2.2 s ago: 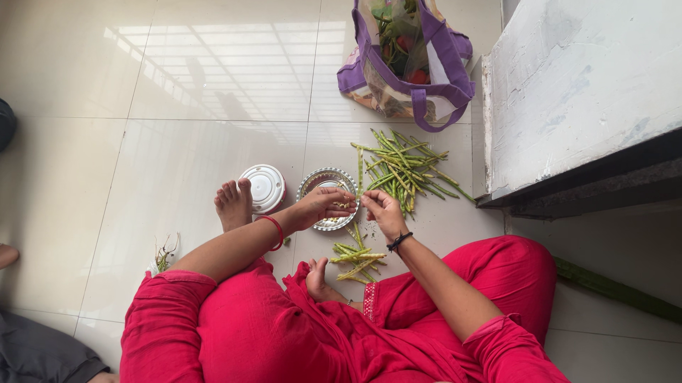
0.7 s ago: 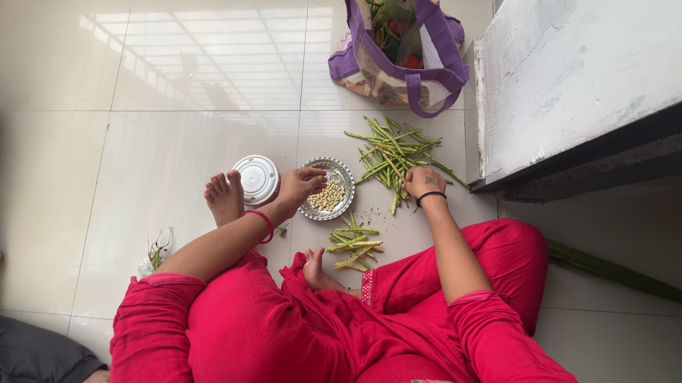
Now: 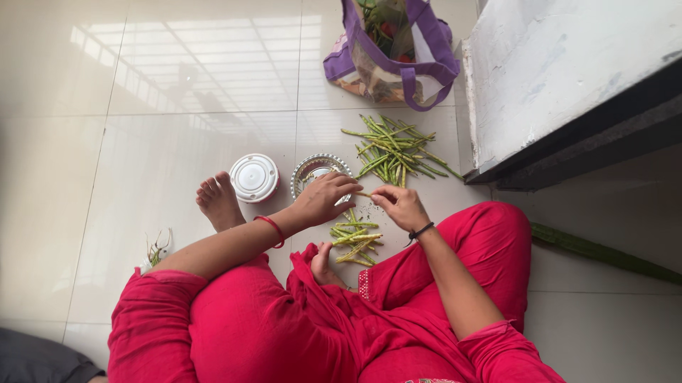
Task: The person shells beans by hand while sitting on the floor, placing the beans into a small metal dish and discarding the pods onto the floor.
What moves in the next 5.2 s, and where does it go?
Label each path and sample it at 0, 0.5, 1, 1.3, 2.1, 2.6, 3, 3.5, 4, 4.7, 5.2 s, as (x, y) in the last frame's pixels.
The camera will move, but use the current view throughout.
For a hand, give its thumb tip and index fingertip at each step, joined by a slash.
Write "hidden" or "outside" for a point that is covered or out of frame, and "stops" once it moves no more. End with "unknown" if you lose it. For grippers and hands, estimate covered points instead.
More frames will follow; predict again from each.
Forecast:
left hand: (353, 206)/(360, 189) (350, 205)/(348, 199) (352, 201)/(355, 197) (353, 199)/(357, 194) (359, 197)/(361, 189) (361, 200)/(366, 193) (362, 196)/(367, 195) (332, 182)/(333, 178) (356, 205)/(357, 202) (350, 205)/(350, 200) (354, 207)/(353, 204)
right hand: (375, 197)/(375, 193) (360, 204)/(360, 199) (362, 199)/(361, 195) (367, 196)/(363, 194) (370, 196)/(368, 199) (372, 197)/(368, 200) (372, 199)/(367, 199) (372, 198)/(367, 200) (372, 197)/(366, 198) (359, 204)/(360, 198) (362, 207)/(362, 204)

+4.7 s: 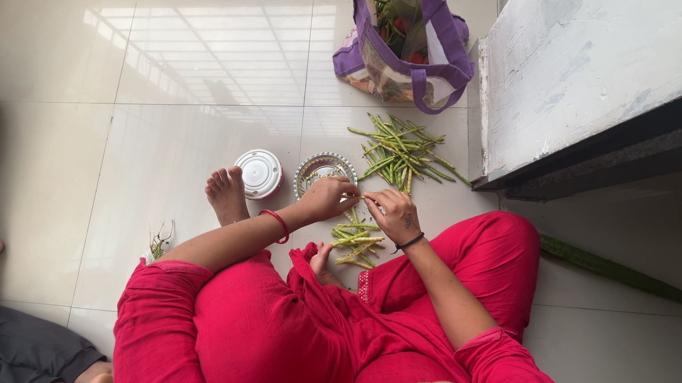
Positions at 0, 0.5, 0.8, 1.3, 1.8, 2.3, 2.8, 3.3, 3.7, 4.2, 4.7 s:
pale yellow-green bean pod: (361, 197) (365, 201) (368, 197) (355, 219) (356, 201) (361, 205) stops
left hand: (357, 203)/(357, 197) (361, 205)/(360, 202) (364, 199)/(363, 196) (342, 164)/(348, 166) (358, 193)/(362, 189) (361, 196)/(364, 190) (361, 191)/(365, 193) (359, 190)/(366, 192) (362, 195)/(367, 196) (358, 193)/(360, 192) (358, 192)/(359, 196)
right hand: (367, 202)/(367, 196) (369, 205)/(369, 202) (374, 196)/(368, 196) (359, 236)/(353, 232) (370, 195)/(368, 193) (371, 195)/(370, 194) (370, 196)/(369, 195) (369, 195)/(368, 196) (368, 199)/(369, 199) stops

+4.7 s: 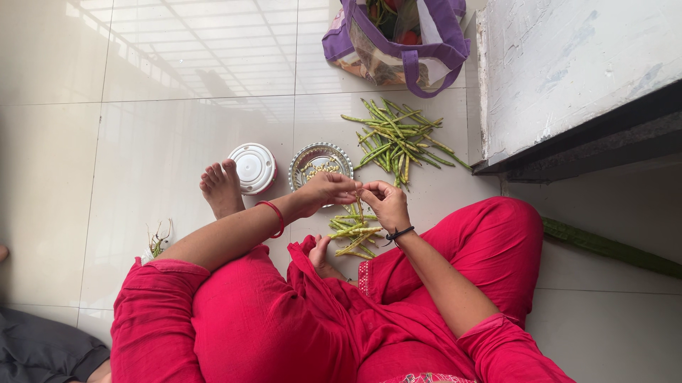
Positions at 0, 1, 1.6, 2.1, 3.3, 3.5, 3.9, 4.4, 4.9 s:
pale yellow-green bean pod: (359, 199) (359, 197) (356, 196) (355, 196) (359, 191) (358, 191) (358, 188) (356, 183) (355, 183)

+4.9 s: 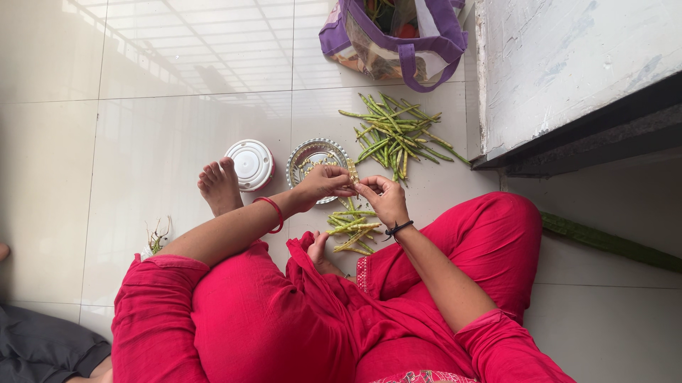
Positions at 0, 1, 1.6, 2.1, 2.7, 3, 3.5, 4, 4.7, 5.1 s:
left hand: (350, 178)/(352, 181) (353, 183)/(351, 189) (345, 179)/(352, 184) (354, 184)/(353, 189) (349, 185)/(356, 181) (343, 171)/(356, 178) (334, 165)/(357, 177) (345, 177)/(357, 175) (337, 168)/(357, 177) (338, 176)/(345, 175)

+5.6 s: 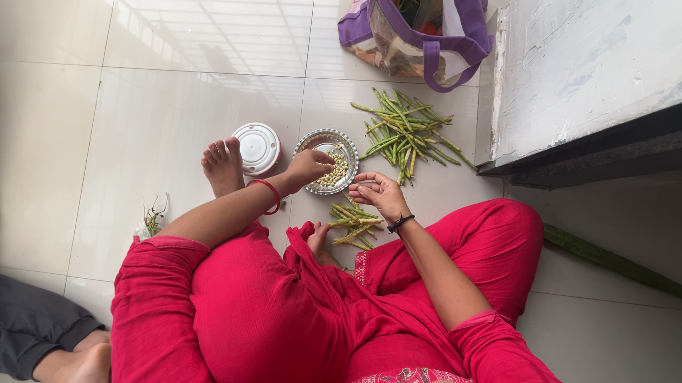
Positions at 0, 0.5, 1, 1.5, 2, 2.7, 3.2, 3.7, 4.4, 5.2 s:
long green bean pod: hidden hidden hidden hidden hidden hidden hidden hidden (415, 93) (376, 153)
left hand: (328, 170)/(331, 165) (354, 188)/(357, 181) (354, 178)/(359, 180) (357, 177)/(359, 183) (346, 202)/(349, 197) (273, 340)/(287, 326) (270, 314)/(283, 304) (283, 306)/(309, 292) (359, 208)/(376, 204) (369, 165)/(370, 154)
right hand: (361, 187)/(358, 179) (362, 186)/(366, 175) (362, 185)/(371, 176) (361, 187)/(367, 176) (363, 207)/(358, 197) (385, 160)/(387, 157) (374, 153)/(372, 148) (377, 126)/(370, 121) (420, 96)/(420, 89) (386, 153)/(385, 146)

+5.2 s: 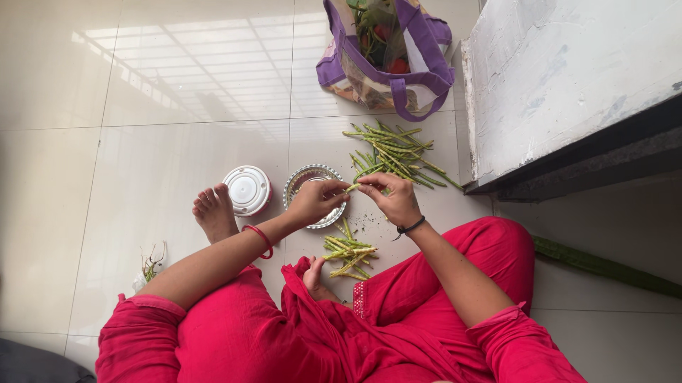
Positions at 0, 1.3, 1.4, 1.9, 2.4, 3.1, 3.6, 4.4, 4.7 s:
long green bean pod: (354, 187) (350, 191) (350, 191) (350, 191) (348, 195) (344, 209) stops
left hand: (348, 199)/(349, 188) (340, 167)/(344, 164) (319, 150)/(326, 147) (338, 182)/(342, 176) (344, 189)/(350, 185) (345, 191)/(353, 187) (345, 190)/(354, 186) (343, 187)/(354, 188) (341, 186)/(354, 188)
right hand: (362, 187)/(361, 180) (356, 193)/(353, 195) (349, 217)/(350, 214) (354, 198)/(356, 196) (356, 191)/(355, 188) stops

